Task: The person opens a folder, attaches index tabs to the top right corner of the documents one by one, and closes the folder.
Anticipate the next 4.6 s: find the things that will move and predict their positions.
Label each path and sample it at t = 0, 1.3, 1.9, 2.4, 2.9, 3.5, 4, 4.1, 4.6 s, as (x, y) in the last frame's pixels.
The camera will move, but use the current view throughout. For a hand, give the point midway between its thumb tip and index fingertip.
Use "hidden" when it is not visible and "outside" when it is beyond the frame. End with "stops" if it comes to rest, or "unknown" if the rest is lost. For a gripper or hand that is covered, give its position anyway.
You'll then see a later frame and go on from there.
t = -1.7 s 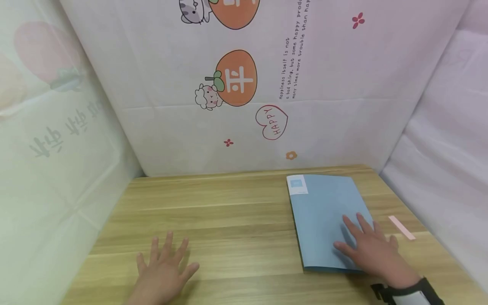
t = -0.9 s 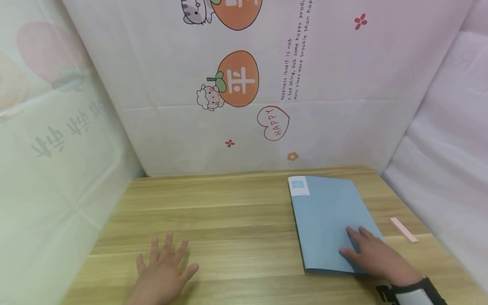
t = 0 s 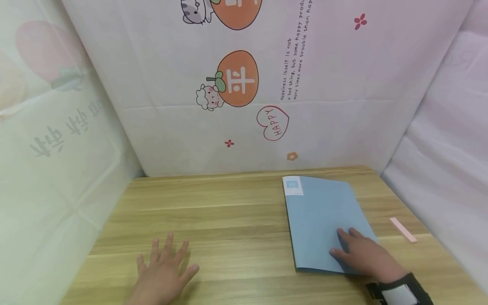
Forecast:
light blue folder: (327, 222) (268, 224) (250, 226) (250, 227) (251, 224) (252, 225) (252, 223) (252, 223) (253, 217)
left hand: (198, 254) (201, 255) (206, 258) (236, 268) (245, 269) (241, 271) (237, 272) (236, 271) (236, 264)
right hand: (339, 242) (282, 242) (266, 245) (268, 247) (281, 237) (304, 234) (306, 233) (305, 232) (289, 234)

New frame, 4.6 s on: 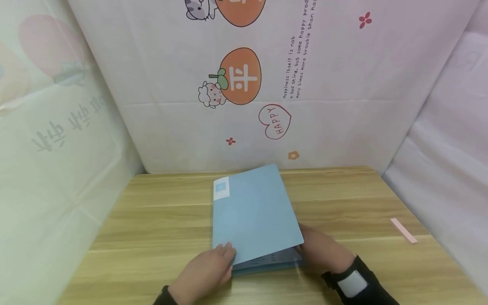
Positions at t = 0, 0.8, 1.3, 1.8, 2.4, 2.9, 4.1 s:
light blue folder: (254, 215) (209, 214) (196, 209) (190, 211) (188, 222) (190, 224) (185, 219)
left hand: (236, 262) (222, 245) (169, 218) (163, 230) (210, 259) (220, 259) (237, 259)
right hand: (290, 233) (291, 249) (293, 249) (293, 249) (294, 249) (293, 249) (295, 242)

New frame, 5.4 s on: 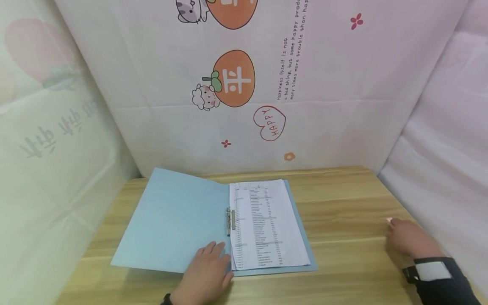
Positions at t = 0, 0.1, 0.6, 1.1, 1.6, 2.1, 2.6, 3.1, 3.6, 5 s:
pink index tab pad: (390, 221) (391, 222) (393, 226) (386, 226) (359, 221) (301, 219) (268, 229) (250, 241) (248, 244) (238, 247)
right hand: (394, 226) (396, 225) (397, 226) (394, 232) (362, 227) (306, 224) (269, 231) (256, 245) (254, 247) (282, 229)

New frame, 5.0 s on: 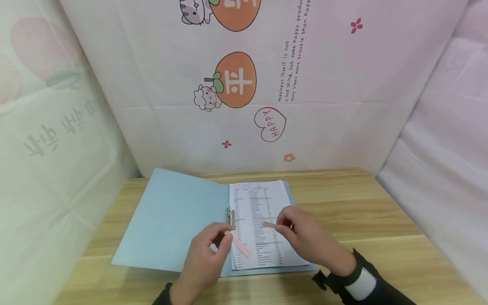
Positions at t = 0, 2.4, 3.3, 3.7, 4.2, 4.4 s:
pink index tab pad: (239, 245) (356, 243) (354, 241) hidden hidden hidden
single pink index tab: (271, 225) (326, 201) (321, 198) (293, 199) (283, 197) (283, 195)
left hand: (239, 232) (352, 270) (309, 211) (291, 197) (283, 198) (281, 197)
right hand: (282, 229) (337, 204) (331, 203) (306, 202) (292, 199) (290, 195)

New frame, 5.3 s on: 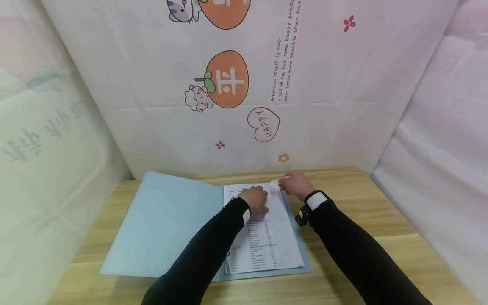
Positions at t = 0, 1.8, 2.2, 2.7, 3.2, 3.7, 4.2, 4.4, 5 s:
printed white paper sheet: (262, 229) (262, 229) (262, 229) (262, 229) (262, 229) (262, 229) (262, 229) (256, 216) (256, 219)
left hand: (272, 203) (274, 199) (275, 201) (274, 202) (273, 205) (272, 204) (275, 230) (277, 257) (272, 264)
right hand: (285, 183) (284, 171) (272, 186) (282, 191) (285, 196) (293, 232) (295, 237) (295, 236) (296, 222)

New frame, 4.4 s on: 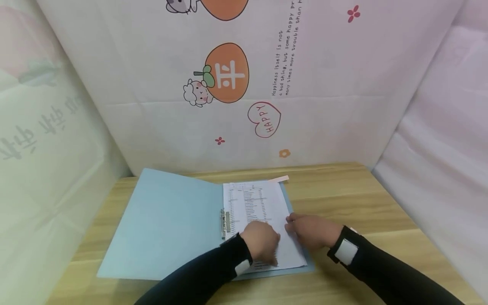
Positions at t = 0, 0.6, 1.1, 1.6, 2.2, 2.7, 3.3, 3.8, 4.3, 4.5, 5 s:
single pink index tab: (279, 179) (279, 179) (279, 179) (279, 179) (279, 179) (239, 152) (180, 171) (174, 181) stops
printed white paper sheet: (258, 215) (259, 218) (256, 217) (251, 212) (250, 212) (238, 212) (205, 222) (202, 226) stops
left hand: (278, 254) (274, 262) (276, 241) (273, 224) (262, 232) (236, 263) (206, 266) (198, 272) (237, 284) (255, 287) (255, 286)
right hand: (297, 233) (298, 219) (296, 226) (291, 232) (291, 232) (291, 233) (292, 234) (292, 233) (292, 232) (293, 230) (239, 247)

